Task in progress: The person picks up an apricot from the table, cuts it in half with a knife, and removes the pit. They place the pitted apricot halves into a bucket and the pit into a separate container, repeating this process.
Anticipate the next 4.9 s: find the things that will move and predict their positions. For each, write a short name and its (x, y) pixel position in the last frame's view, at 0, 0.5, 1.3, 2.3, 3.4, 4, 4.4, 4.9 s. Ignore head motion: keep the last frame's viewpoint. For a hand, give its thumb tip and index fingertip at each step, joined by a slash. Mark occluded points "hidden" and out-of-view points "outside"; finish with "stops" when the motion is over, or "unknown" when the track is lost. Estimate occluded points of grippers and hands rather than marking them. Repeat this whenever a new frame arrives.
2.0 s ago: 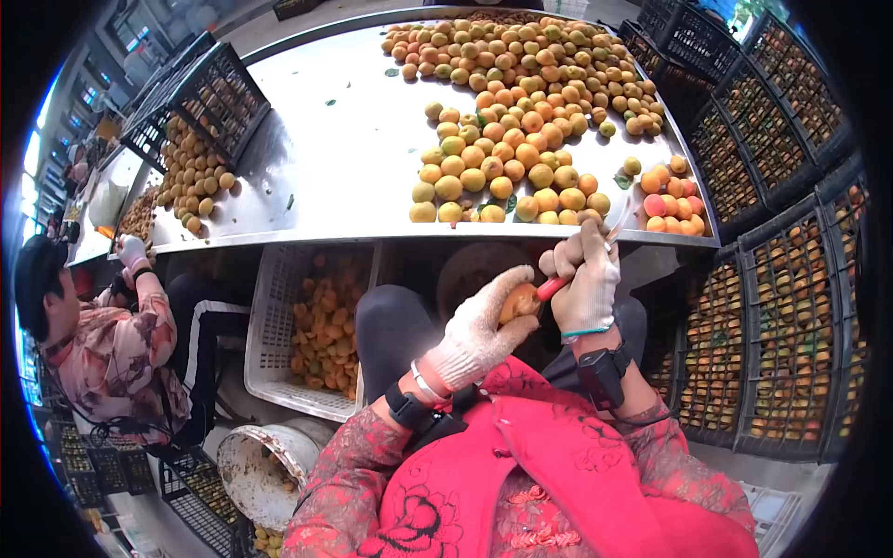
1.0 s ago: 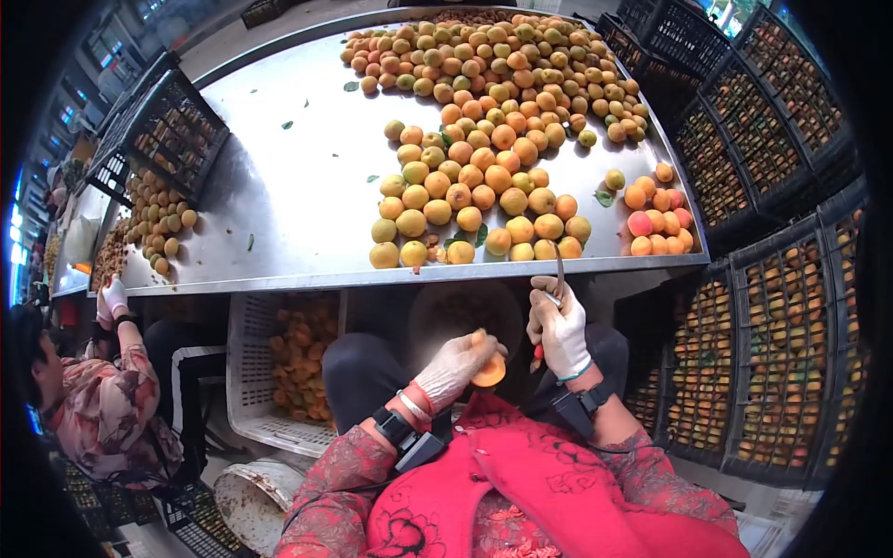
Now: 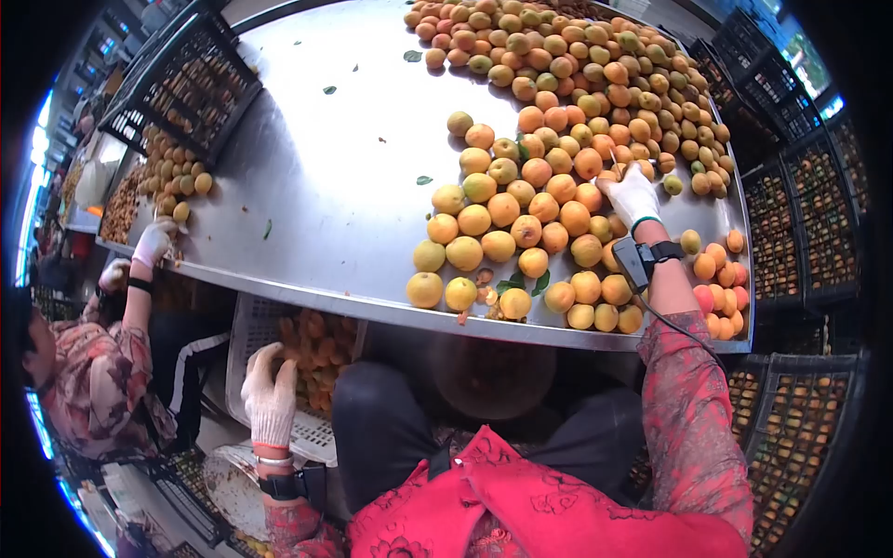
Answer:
red-handled curved knife: (617, 167) (615, 261) (562, 478) (514, 483) (509, 469) (526, 463) (534, 466) (537, 462)
orange apricot: (608, 180) (526, 343) (479, 473) (488, 463) (468, 446) (500, 461) (520, 459) (523, 455)
left hand: (288, 364)/(279, 349) (492, 366)/(494, 326) (437, 447)/(504, 451) (454, 446)/(486, 435) (414, 415)/(498, 431) (505, 480)/(510, 433) (492, 474)/(541, 431) (481, 444)/(549, 434)
right hand: (600, 180)/(624, 175) (522, 365)/(558, 301) (564, 483)/(538, 486) (496, 496)/(509, 476) (492, 488)/(508, 475) (508, 481)/(523, 465) (516, 481)/(531, 466) (519, 475)/(535, 456)

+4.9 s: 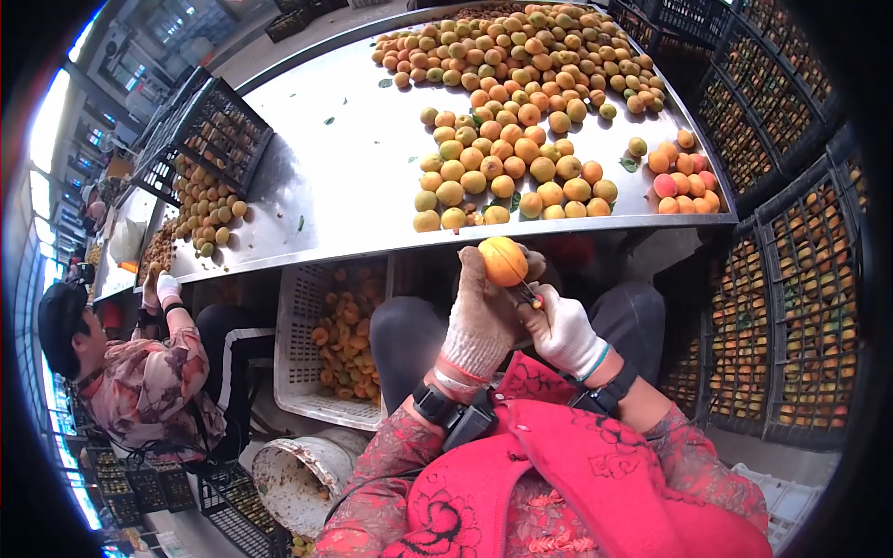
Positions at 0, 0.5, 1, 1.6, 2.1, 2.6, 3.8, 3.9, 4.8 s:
red-handled curved knife: (532, 297) (527, 301) (532, 294) (531, 295) (538, 291) (528, 313) (545, 302) (559, 300) (551, 278)
orange apricot: (502, 262) (509, 268) (512, 263) (511, 267) (510, 272) (503, 290) (524, 297) (525, 294) (482, 305)
left hand: (462, 248)/(519, 245) (473, 254)/(529, 252) (471, 252)/(530, 256) (477, 256)/(532, 264) (506, 272)/(512, 248) (510, 282)/(515, 270) (524, 319)/(523, 283) (521, 319)/(519, 282) (486, 298)/(482, 271)
right hand: (518, 309)/(531, 297) (508, 316)/(522, 313) (520, 303)/(527, 292) (516, 306)/(524, 296) (523, 304)/(531, 285) (516, 326)/(511, 327) (527, 327)/(517, 285) (536, 319)/(528, 293) (544, 229)/(537, 217)

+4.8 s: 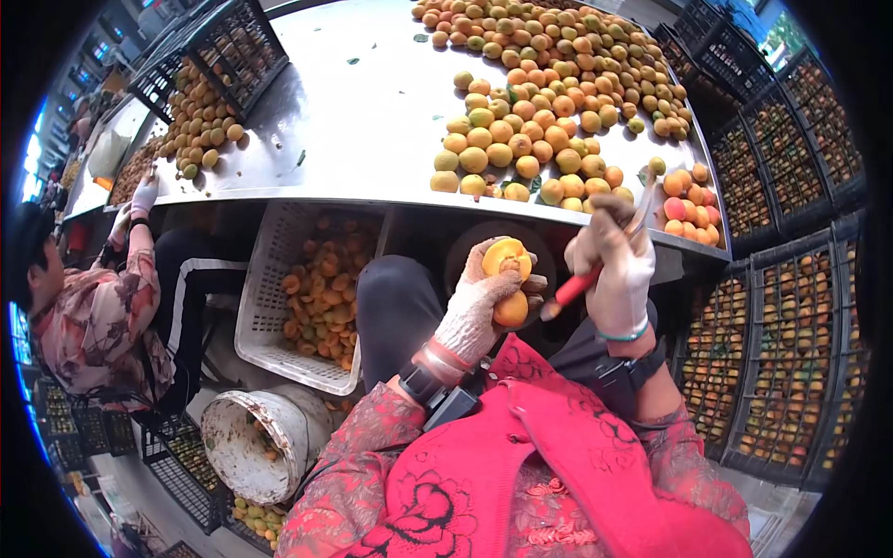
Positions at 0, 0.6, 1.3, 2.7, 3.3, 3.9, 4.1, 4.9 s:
red-handled curved knife: (597, 265) (625, 266) (629, 256) (550, 242) (579, 219) (606, 196) (608, 217) (611, 300)
orange apricot: (508, 279) (522, 291) (528, 295) (485, 275) hidden hidden hidden hidden
yellow-green apricot: (596, 188) (596, 188) (596, 188) (596, 188) (597, 188) (575, 190) (540, 216) (541, 278)
left hand: (516, 272)/(512, 244) (535, 281)/(520, 248) (549, 297)/(531, 246) (500, 261)/(498, 237) (368, 224)/(369, 211) (528, 220)/(536, 215) (511, 219)/(551, 222) (541, 296)/(540, 241)
right hand: (603, 215)/(595, 203) (621, 230)/(623, 214) (640, 209)/(629, 210) (528, 247)/(534, 239) (596, 190)/(609, 172) (588, 192)/(586, 180) (550, 219)/(550, 205) (611, 282)/(594, 285)

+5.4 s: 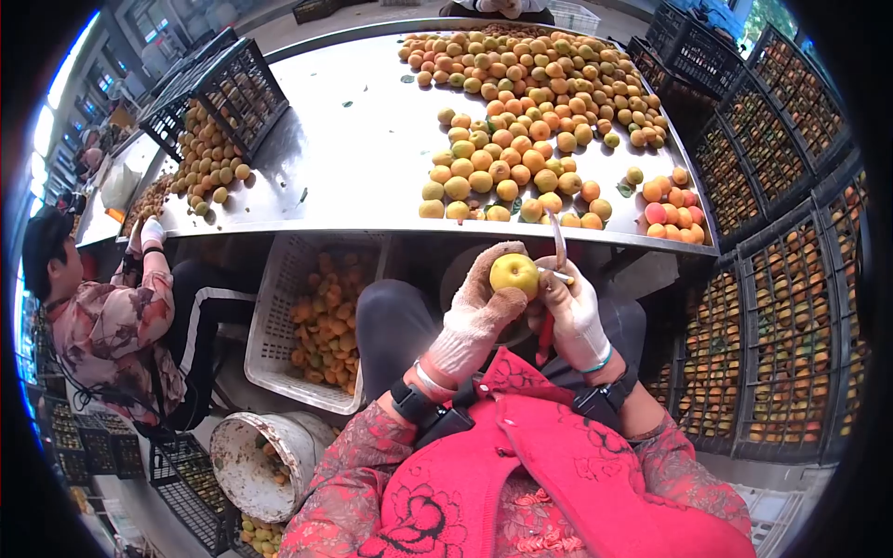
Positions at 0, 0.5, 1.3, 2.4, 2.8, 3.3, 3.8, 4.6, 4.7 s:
red-handled curved knife: (554, 283) (541, 271) (515, 277) (546, 278) (545, 285) (530, 283) stops
yellow-green apricot: (513, 278) (507, 284) (496, 283) (494, 249) (501, 242) (514, 239) (524, 239) stops
left hand: (524, 293)/(518, 251) (520, 304)/(515, 260) (506, 289)/(495, 275) (462, 242)/(502, 232) (470, 242)/(500, 228) (479, 230)/(526, 232) (486, 228)/(536, 242) (493, 234)/(524, 227) (488, 228)/(529, 242)
right hand: (544, 275)/(529, 270) (536, 287)/(522, 259) (507, 290)/(498, 277) (544, 295)/(546, 303) (537, 305)/(545, 304) (518, 298)/(527, 296) stops

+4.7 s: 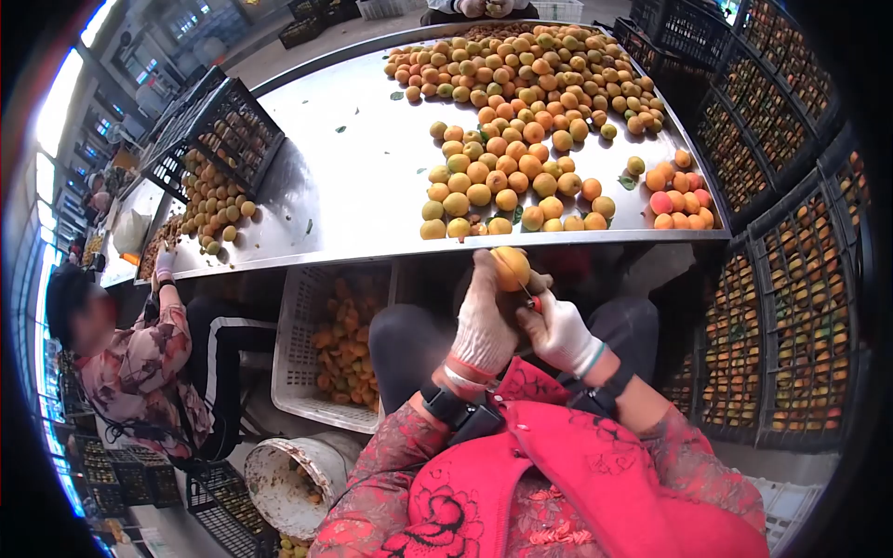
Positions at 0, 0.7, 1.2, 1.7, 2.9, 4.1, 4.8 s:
yellow-green apricot: (508, 269) (506, 271) (500, 282) (494, 285) (484, 293) (465, 298) (487, 307)
left hand: (477, 252)/(523, 259) (473, 255)/(525, 263) (473, 266)/(521, 280) (502, 289)/(500, 266) (502, 299)/(489, 272) (477, 305)/(474, 288) (492, 309)/(490, 288)
right hand: (514, 314)/(527, 307) (519, 316)/(523, 291) (515, 324)/(522, 313) (509, 311)/(515, 303) (501, 325)/(505, 307) (476, 328)/(472, 335) (496, 329)/(507, 300)

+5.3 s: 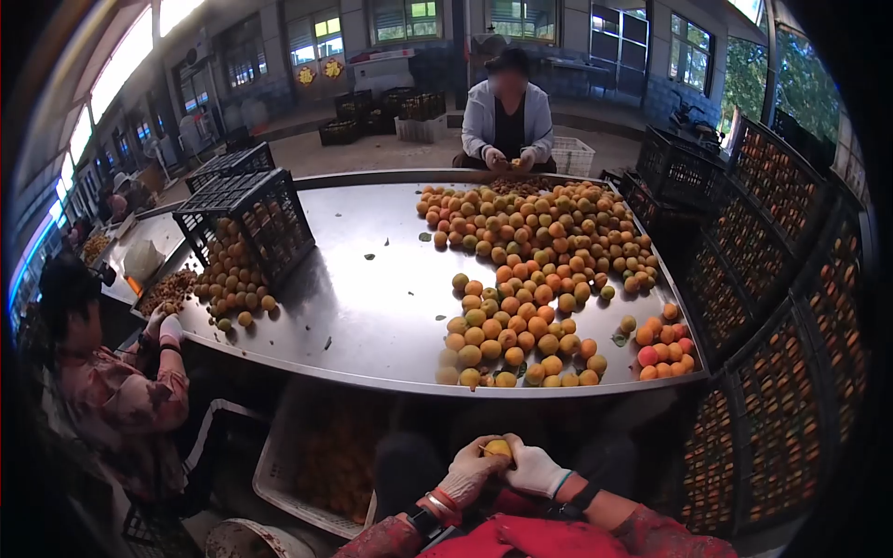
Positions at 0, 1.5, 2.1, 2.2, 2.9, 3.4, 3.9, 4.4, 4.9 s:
red-handled curved knife: hidden hidden (675, 260) (651, 266) (578, 391) (555, 432) (564, 447) (543, 419) (533, 412)
yellow-green apricot: (497, 451) (445, 405) (325, 242) (371, 246) (486, 402) (478, 414) (452, 434) (461, 423) (488, 437)
left hand: (505, 457)/(503, 442) (454, 413)/(455, 398) (332, 244)/(329, 228) (379, 251)/(377, 236) (488, 407)/(491, 394) (484, 421)/(485, 408) (456, 440)/(458, 425) (477, 433)/(453, 409) (489, 438)/(500, 429)
right hand: (498, 468)/(505, 438) (546, 400)/(547, 387) (667, 232)/(666, 240) (638, 235)/(636, 240) (566, 380)/(569, 375) (537, 446)/(539, 434) (549, 454)/(559, 435) (520, 438)/(518, 426) (508, 425)/(513, 413)

